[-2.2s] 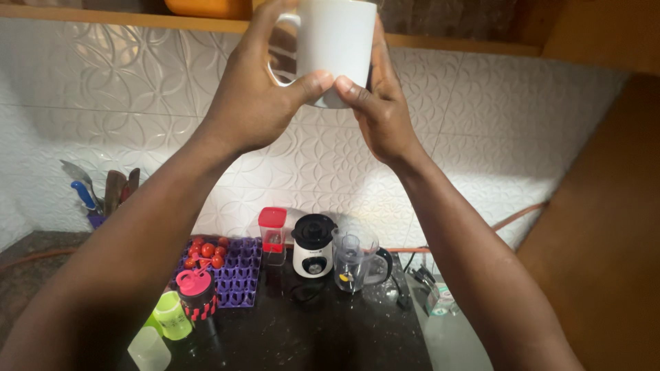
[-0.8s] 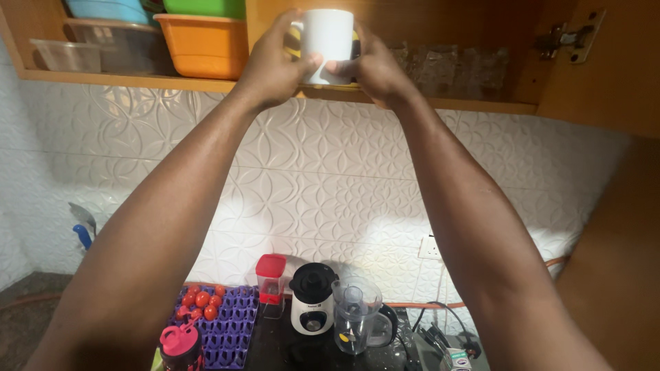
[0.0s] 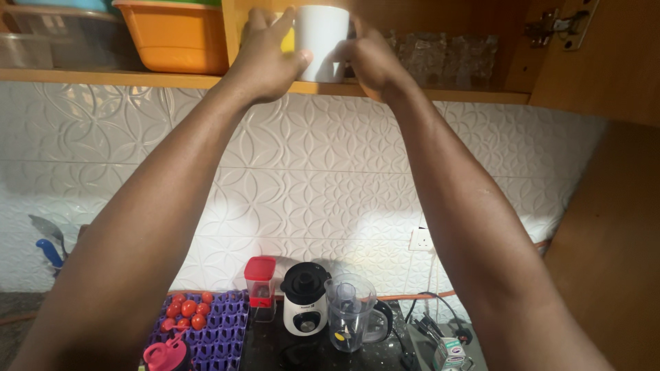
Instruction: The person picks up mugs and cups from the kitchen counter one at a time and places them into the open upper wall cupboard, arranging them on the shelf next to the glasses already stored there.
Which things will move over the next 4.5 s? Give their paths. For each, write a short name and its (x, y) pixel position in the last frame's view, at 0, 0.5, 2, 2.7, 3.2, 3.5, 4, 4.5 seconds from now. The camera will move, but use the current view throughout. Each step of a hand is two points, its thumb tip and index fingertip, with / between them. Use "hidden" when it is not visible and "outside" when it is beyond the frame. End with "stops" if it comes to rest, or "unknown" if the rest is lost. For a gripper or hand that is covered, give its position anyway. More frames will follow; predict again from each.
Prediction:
white mug with red rose and LOVE YOU print: (321, 43) (331, 44) (324, 46) (329, 45) (326, 46) (336, 47) (341, 47) (345, 45)
left hand: (306, 56)/(287, 8) (306, 52)/(306, 47) (327, 61)/(305, 8) (334, 72)/(320, 12) (328, 66)/(328, 27) (330, 66)/(328, 28) (340, 70)/(320, 14) (350, 72)/(334, 31)
right hand: (330, 49)/(326, 14) (326, 34)/(347, 4) (363, 38)/(361, 14) (375, 52)/(368, 29) (377, 49)/(370, 29) (374, 46)/(363, 23) (374, 39)/(376, 27) (374, 38)/(386, 41)

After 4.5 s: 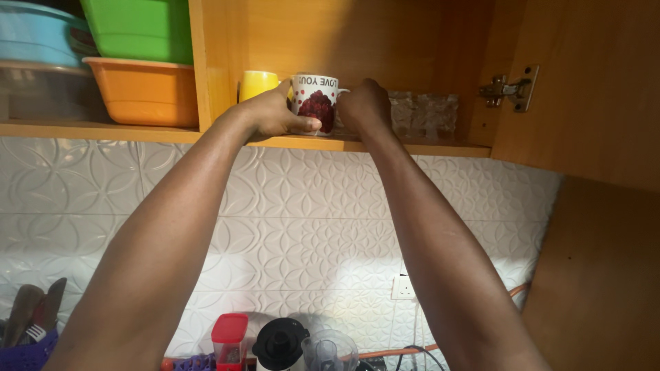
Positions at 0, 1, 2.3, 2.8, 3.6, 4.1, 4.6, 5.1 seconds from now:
left hand: (320, 128)/(305, 90) (312, 128)/(304, 105) (284, 99)/(268, 82) (279, 102)/(266, 88) (283, 116)/(272, 114) (278, 142)/(267, 135) (235, 169)/(226, 164) (196, 188)/(184, 184)
right hand: (343, 97)/(355, 100) (315, 88)/(335, 98) (321, 95)/(334, 89) (323, 99)/(335, 90) (302, 118)/(306, 117) (295, 143)/(302, 132) (251, 173)/(266, 160) (212, 187)/(229, 177)

